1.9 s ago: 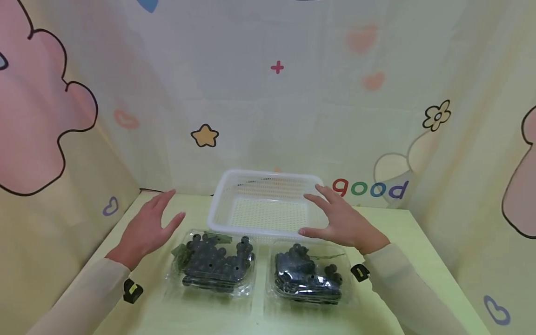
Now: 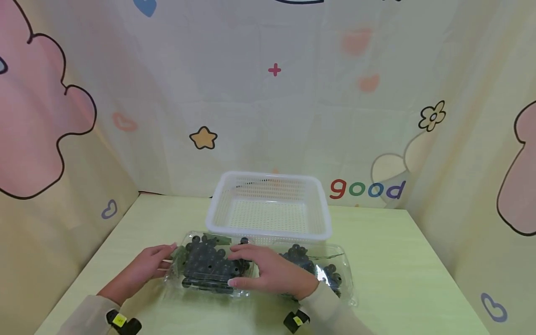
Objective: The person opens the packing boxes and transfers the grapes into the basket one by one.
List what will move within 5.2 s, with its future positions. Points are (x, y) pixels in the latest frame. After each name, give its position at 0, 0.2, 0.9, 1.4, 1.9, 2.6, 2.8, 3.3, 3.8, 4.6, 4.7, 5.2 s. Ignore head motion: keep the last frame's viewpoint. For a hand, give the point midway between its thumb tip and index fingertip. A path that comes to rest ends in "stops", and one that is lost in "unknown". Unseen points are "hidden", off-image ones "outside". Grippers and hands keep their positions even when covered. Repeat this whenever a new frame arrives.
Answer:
left hand: (186, 241) (186, 242) (189, 247) (188, 248) (190, 247) (188, 250) stops
right hand: (235, 263) (229, 266) (216, 270) (209, 269) (196, 268) (183, 268) (180, 268) (178, 269) (179, 271) (186, 264) (190, 265) (212, 269)

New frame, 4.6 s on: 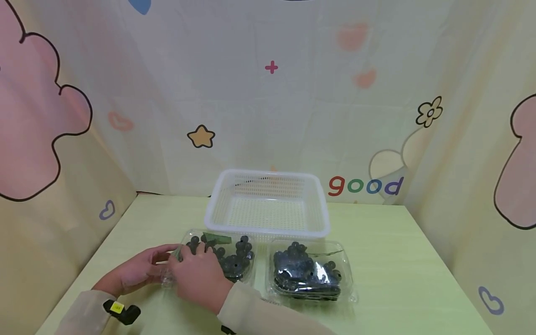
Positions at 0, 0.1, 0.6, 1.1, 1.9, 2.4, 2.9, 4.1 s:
clear plastic clamshell box: (210, 264) (210, 264) (211, 264) (211, 264) (209, 264) (209, 265) (206, 267) (182, 260)
bunch of dark grapes with green leaves: (213, 260) (213, 260) (213, 260) (213, 260) (213, 260) (213, 260) (205, 264) (181, 256)
left hand: (188, 251) (188, 251) (188, 251) (188, 251) (190, 251) (186, 256) (180, 263) (162, 237)
right hand: (185, 263) (190, 265) (212, 268) (232, 272) (238, 272) (239, 266) (230, 260) (200, 230)

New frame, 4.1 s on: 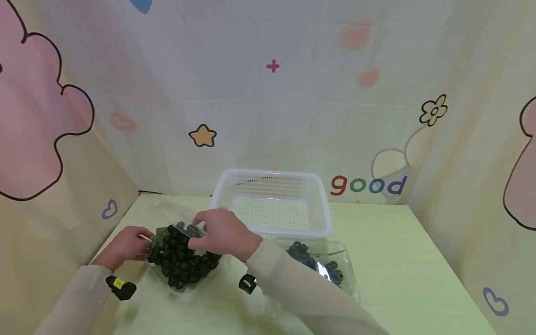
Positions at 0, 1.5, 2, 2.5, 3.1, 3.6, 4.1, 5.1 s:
clear plastic clamshell box: (183, 260) (169, 250) (170, 250) (160, 253) (146, 260) (135, 267) (130, 272) (134, 270)
bunch of dark grapes with green leaves: (183, 256) (169, 244) (169, 245) (159, 247) (144, 256) (132, 263) (126, 268) (131, 265)
left hand: (163, 236) (150, 221) unknown
right hand: (202, 230) (207, 197) (208, 195) (211, 208) (212, 228) (209, 245) (210, 261) (220, 265)

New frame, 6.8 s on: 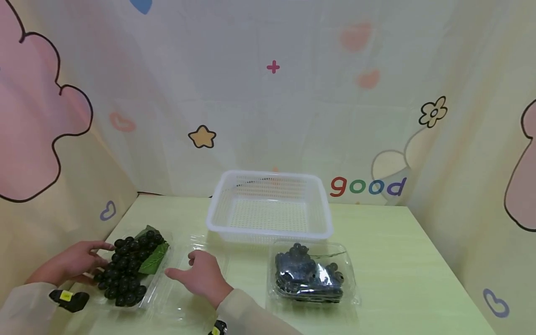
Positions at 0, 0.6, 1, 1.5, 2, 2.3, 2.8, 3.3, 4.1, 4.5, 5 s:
clear plastic clamshell box: (133, 272) (133, 271) (134, 271) (146, 274) (165, 275) (173, 275) stops
bunch of dark grapes with green leaves: (130, 267) (130, 267) (130, 267) (143, 269) (162, 270) (170, 271) stops
left hand: (125, 250) (125, 250) (125, 250) (135, 251) (152, 252) (160, 253) (164, 253) stops
right hand: (186, 257) (175, 262) (177, 263) (189, 265) (205, 265) (213, 266) (218, 267) (199, 250) (182, 246) (184, 252) (180, 248)

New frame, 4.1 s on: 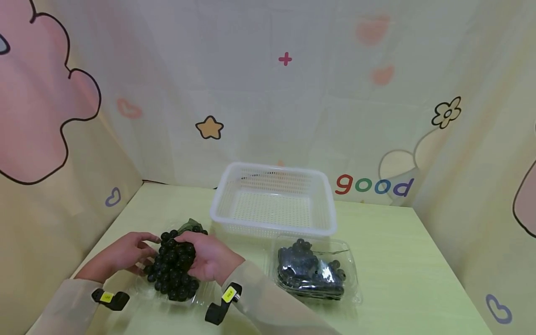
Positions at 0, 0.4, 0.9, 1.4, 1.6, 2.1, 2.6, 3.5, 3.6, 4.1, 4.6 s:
bunch of dark grapes with green leaves: (177, 261) (176, 261) (175, 260) (175, 260) (175, 259) (174, 258) (171, 258) (170, 257) (169, 257) stops
right hand: (187, 236) (188, 242) (184, 239) (185, 240) (184, 240) (179, 238) (179, 240) (183, 240) (182, 240) (178, 239) (174, 236)

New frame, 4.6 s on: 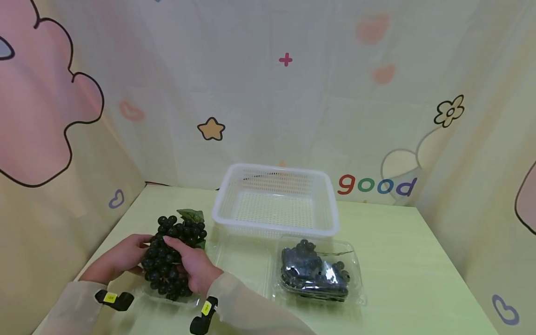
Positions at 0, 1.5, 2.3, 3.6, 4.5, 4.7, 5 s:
bunch of dark grapes with green leaves: (171, 255) (197, 217) (233, 181) (248, 193) (246, 198) stops
right hand: (177, 238) (198, 202) (232, 169) (253, 181) (253, 191) stops

